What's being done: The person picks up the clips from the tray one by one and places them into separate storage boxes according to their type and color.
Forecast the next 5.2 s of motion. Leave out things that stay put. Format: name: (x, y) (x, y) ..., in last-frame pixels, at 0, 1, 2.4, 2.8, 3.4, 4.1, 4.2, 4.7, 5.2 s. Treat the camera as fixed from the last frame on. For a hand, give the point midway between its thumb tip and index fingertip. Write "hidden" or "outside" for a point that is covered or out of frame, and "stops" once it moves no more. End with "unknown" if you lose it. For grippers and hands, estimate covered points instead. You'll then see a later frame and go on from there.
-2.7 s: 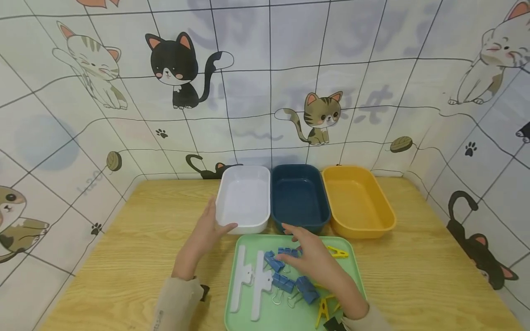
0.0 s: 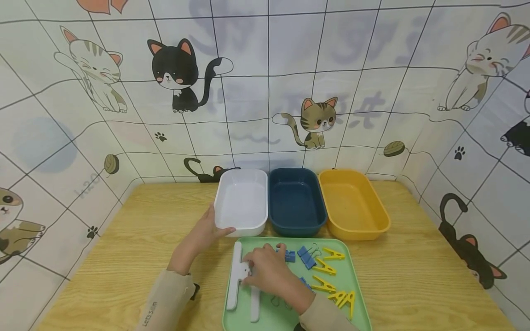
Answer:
long white bag clip: (238, 273) (245, 258) (251, 218) (251, 212) (250, 203) (251, 201) (251, 201) (247, 207) (247, 207)
right hand: (245, 275) (253, 258) (259, 219) (261, 212) (259, 204) stops

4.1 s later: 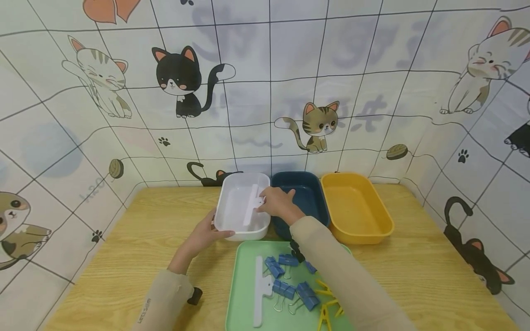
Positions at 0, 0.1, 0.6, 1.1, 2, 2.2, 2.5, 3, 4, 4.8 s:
right hand: (261, 204) (261, 203) (262, 203) (263, 205) (270, 222) (270, 230) (270, 242) (272, 264) (269, 287) (268, 288)

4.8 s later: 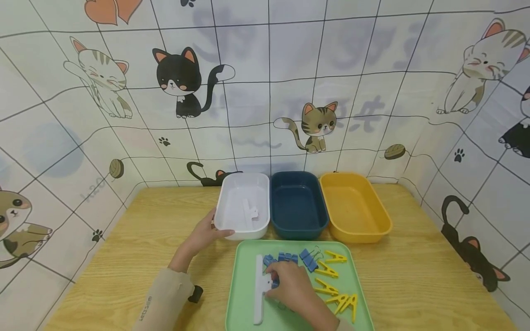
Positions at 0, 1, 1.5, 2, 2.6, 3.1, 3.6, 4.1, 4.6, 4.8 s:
long white bag clip: (261, 286) (255, 280) (255, 267) (256, 253) (255, 237) (256, 228) (256, 220) (254, 213) (250, 209) (249, 208)
right hand: (268, 286) (260, 280) (260, 265) (262, 250) (263, 237) (263, 227) (263, 218) (260, 211) (256, 207) (254, 207)

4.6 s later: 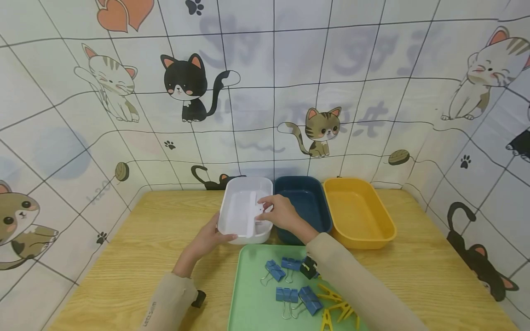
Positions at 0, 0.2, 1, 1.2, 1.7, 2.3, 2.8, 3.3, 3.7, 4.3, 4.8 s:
right hand: (259, 211) (258, 210) (256, 204) (254, 205) (253, 208) (252, 208) (254, 207) (258, 205) (259, 207) (263, 210) (267, 218)

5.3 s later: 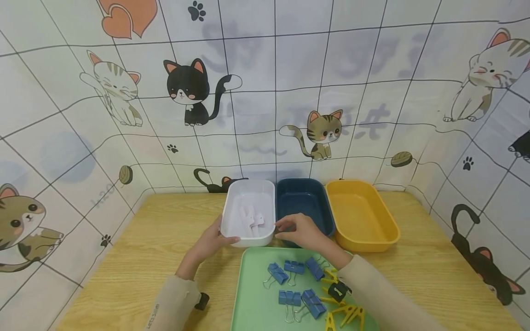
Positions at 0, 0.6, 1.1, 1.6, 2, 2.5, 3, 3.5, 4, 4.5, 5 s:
blue binder clip: (315, 268) (315, 268) (315, 268) (315, 268) (315, 268) (315, 268) (314, 269) (313, 268) (311, 265) (310, 256) (309, 242)
right hand: (280, 232) (291, 239) (306, 247) (317, 254) (322, 260) (323, 262) (321, 263) (321, 265) (321, 261) (321, 253) (320, 239)

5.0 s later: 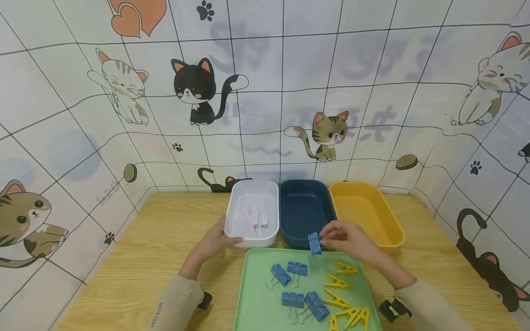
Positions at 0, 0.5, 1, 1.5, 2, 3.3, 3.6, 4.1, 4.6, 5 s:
blue binder clip: (315, 244) (314, 228) (314, 217) (315, 208) (312, 203) (311, 212) stops
right hand: (325, 240) (325, 226) (326, 215) (325, 205) (321, 199) (319, 196) (321, 198) (323, 209) (320, 222) (315, 235)

